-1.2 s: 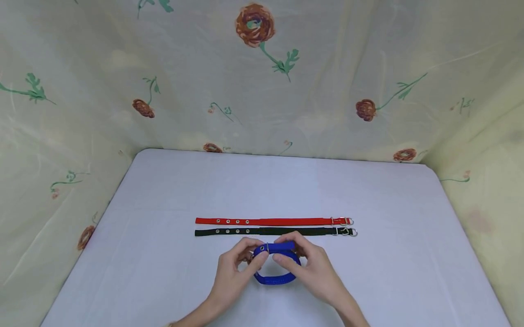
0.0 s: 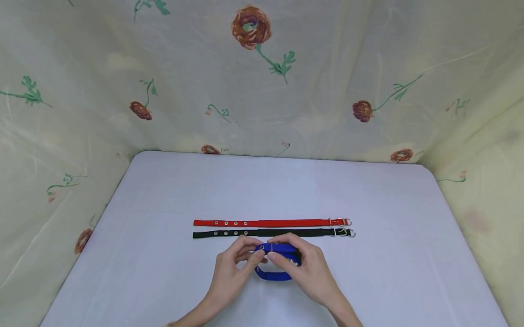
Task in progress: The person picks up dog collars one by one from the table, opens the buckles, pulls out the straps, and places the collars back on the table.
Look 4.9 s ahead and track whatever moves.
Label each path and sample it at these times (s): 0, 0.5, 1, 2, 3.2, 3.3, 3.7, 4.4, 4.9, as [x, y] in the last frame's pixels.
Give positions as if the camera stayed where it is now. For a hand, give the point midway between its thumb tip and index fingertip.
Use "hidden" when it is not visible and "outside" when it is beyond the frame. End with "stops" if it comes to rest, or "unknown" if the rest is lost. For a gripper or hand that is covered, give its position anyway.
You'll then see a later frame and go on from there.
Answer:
blue dog collar: [275, 276] [276, 278] [276, 280] [276, 280] [273, 279] [270, 280] [260, 274] [263, 267] [263, 264]
left hand: [274, 241] [264, 237] [272, 241] [261, 235] [268, 238] [266, 237] [268, 241] [278, 252] [280, 253]

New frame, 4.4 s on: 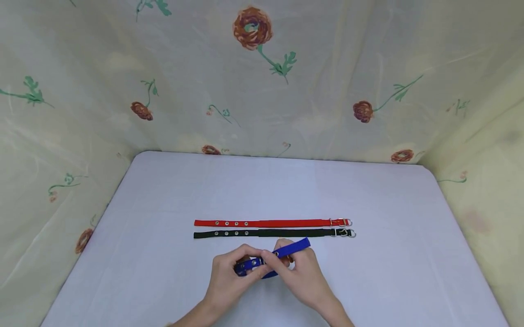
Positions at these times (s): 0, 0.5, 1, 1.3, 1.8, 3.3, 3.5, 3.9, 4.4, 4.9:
blue dog collar: [264, 267] [264, 264] [265, 263] [266, 276] [265, 294] [267, 293] stops
left hand: [279, 252] [281, 253] [280, 254] [279, 248] [274, 240] [274, 240] [275, 241] [277, 244] [277, 250] [273, 253]
right hand: [278, 249] [281, 248] [282, 247] [279, 246] [278, 241] [281, 242] [280, 242] [284, 240] [286, 239] [290, 236]

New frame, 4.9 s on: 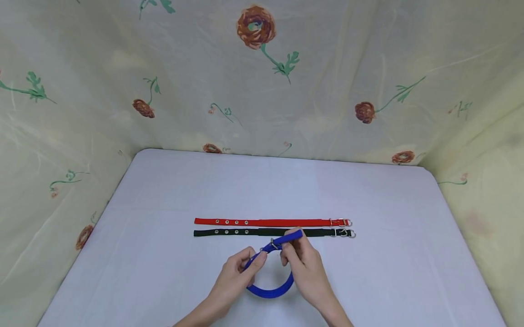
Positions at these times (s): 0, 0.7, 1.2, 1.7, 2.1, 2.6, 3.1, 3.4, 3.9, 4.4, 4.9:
blue dog collar: [269, 293] [267, 296] [267, 297] [266, 302] [266, 302] [266, 299] [266, 299] [265, 298] [270, 293] [276, 266] [276, 216]
left hand: [273, 252] [276, 248] [272, 252] [277, 245] [275, 249] [275, 245] [271, 247] [268, 249] [262, 243] [230, 219] [213, 208]
right hand: [291, 235] [286, 239] [288, 236] [284, 241] [287, 240] [285, 241] [287, 239] [287, 237] [298, 226] [336, 205] [356, 192]

